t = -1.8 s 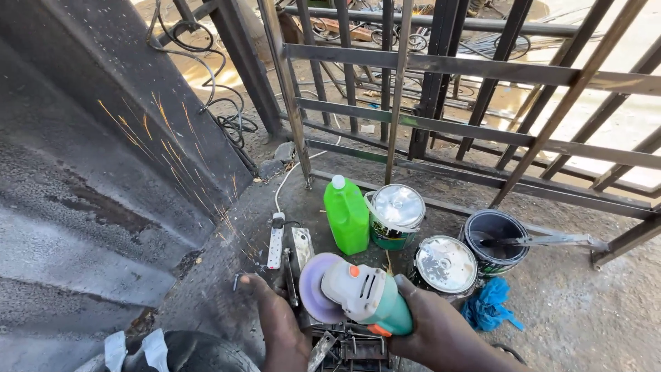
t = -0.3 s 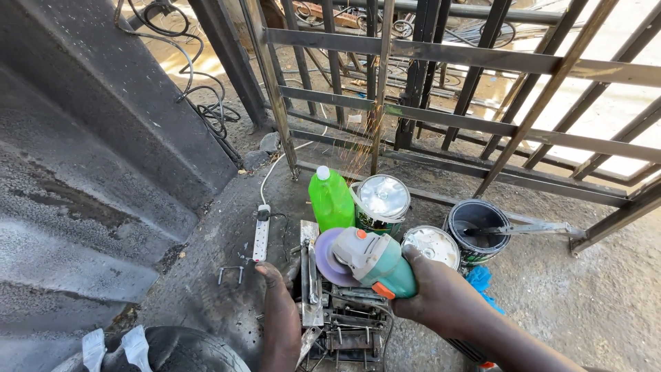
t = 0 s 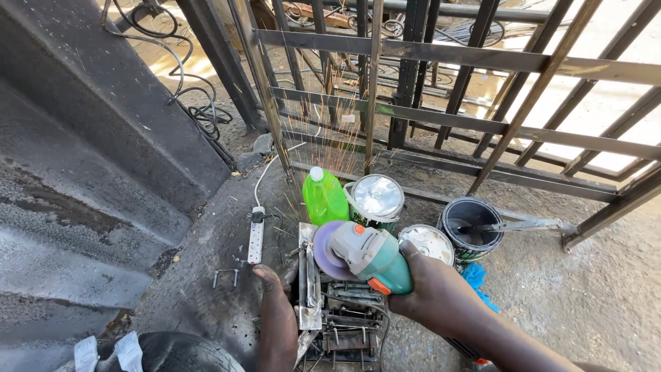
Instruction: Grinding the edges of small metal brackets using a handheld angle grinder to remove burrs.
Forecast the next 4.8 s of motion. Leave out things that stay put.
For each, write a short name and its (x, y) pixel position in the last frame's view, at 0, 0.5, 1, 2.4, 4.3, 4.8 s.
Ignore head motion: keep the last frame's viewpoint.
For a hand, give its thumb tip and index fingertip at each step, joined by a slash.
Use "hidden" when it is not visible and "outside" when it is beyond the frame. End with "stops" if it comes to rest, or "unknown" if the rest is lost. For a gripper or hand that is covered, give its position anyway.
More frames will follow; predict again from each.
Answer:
teal angle grinder: (368, 256) (361, 264) (354, 288) (373, 290) (437, 262) (411, 290)
shiny metal bracket: (309, 276) (303, 269) (264, 260) outside outside outside
narrow metal latch bar: (308, 273) (300, 268) (262, 259) (262, 347) (255, 351) outside
left hand: (252, 269)/(266, 261) (235, 274)/(252, 260) (214, 271)/(255, 243) outside (249, 371)/(258, 368) outside
right hand: (391, 304)/(396, 270) (392, 310)/(394, 270) (394, 331)/(392, 287) (385, 335)/(390, 321) outside (423, 331)/(427, 325)

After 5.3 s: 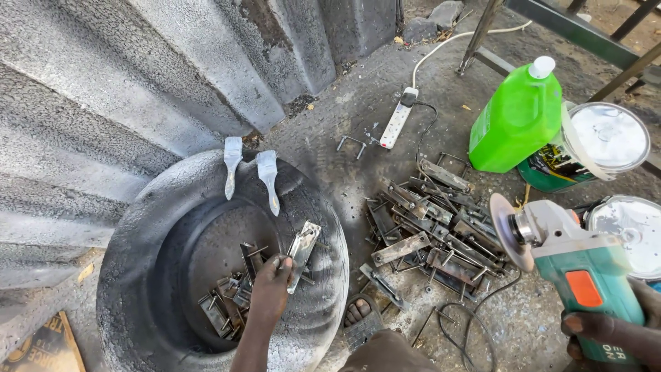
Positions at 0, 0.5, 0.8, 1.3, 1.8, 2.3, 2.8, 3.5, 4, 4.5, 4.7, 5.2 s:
teal angle grinder: (573, 265) (571, 262) (571, 262) (571, 263) (571, 262) (571, 262) (572, 264) (571, 249) (568, 256) (587, 267) (582, 265) (634, 241)
shiny metal bracket: (304, 255) (304, 255) (304, 255) (304, 255) (304, 255) (304, 255) (297, 255) (278, 277) (230, 295) (227, 290) (227, 290) hidden
narrow metal latch bar: (295, 248) (295, 249) (295, 248) (292, 249) (291, 250) (292, 249) (293, 249) (275, 264) hidden hidden hidden hidden
rusty metal bracket: (381, 286) (381, 286) (381, 286) (381, 286) (381, 286) (381, 286) (381, 286) (381, 286) (381, 286) (381, 286) (382, 285) (409, 207)
left hand: (289, 260)/(296, 272) (287, 258)/(296, 273) (284, 256)/(293, 274) (283, 258)/(291, 275) (280, 262)/(287, 276) (282, 257)/(288, 276) (291, 264)/(300, 268) (293, 273)/(245, 274) (239, 275)/(211, 285) (386, 284)/(368, 292) (385, 283)/(372, 291) (375, 196)/(382, 192)
right hand: (563, 311)/(576, 293) (560, 308)/(575, 289) (559, 311)/(576, 289) (560, 311)/(575, 287) (558, 310)/(573, 289) (561, 311)/(577, 288) (560, 311)/(576, 287) (563, 298)/(576, 293) (566, 307)/(564, 290) (586, 317)/(591, 295) (578, 316)/(583, 292) (612, 301)/(605, 267)

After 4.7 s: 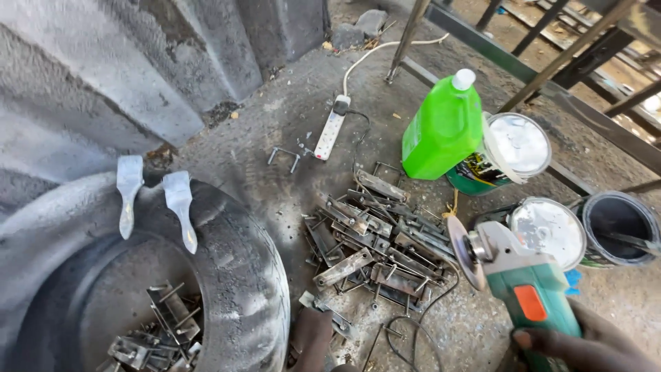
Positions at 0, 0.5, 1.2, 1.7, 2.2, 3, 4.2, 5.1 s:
teal angle grinder: (518, 279) (575, 265) (568, 237) (492, 243) (538, 241) (538, 242) (564, 252) (516, 256)
rusty metal bracket: (325, 314) (345, 241) (474, 193) (479, 212) (494, 224) (487, 222) (492, 227) (446, 198)
left hand: (329, 308)/(315, 318) (309, 227)/(317, 221) (423, 139)/(416, 155) (438, 150)/(435, 166) (458, 160)/(444, 173) (446, 161)/(437, 174) (459, 154)/(426, 178) (415, 157)/(402, 169)
right hand: (521, 334)/(521, 305) (565, 335)/(550, 292) (571, 310)/(554, 263) (503, 301)/(502, 249) (548, 321)/(524, 249) (551, 328)/(521, 262) (596, 338)/(545, 261) (544, 347)/(547, 270)

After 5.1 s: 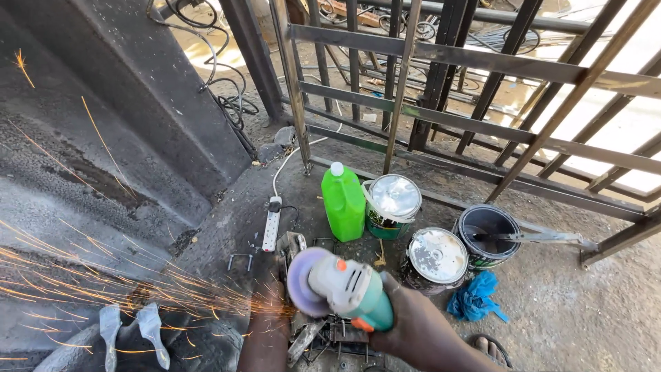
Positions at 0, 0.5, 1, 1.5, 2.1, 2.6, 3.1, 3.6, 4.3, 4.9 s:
teal angle grinder: (346, 289) (348, 290) (352, 286) (355, 274) (349, 288) (354, 277) (375, 256) (383, 241) (377, 237) (374, 244)
rusty metal bracket: (292, 271) (290, 275) (291, 274) (289, 280) (286, 278) (297, 278) (300, 270) (331, 275) (336, 295) (336, 298)
left hand: (278, 250)/(286, 255) (280, 255)/(291, 258) (281, 259)/(286, 256) (269, 260)/(285, 261) (269, 246)/(288, 245) (284, 251)/(291, 250) (276, 246)/(295, 250) (281, 250)/(289, 246) (290, 255)/(297, 254) (295, 257)/(303, 254)
right hand: (369, 340)/(371, 291) (369, 338)/(370, 286) (370, 336)/(370, 288) (373, 326)/(374, 280) (362, 338)/(365, 284) (379, 328)/(381, 285) (388, 308)/(393, 270) (398, 291)/(413, 257) (396, 285)/(407, 256) (397, 288)/(409, 246)

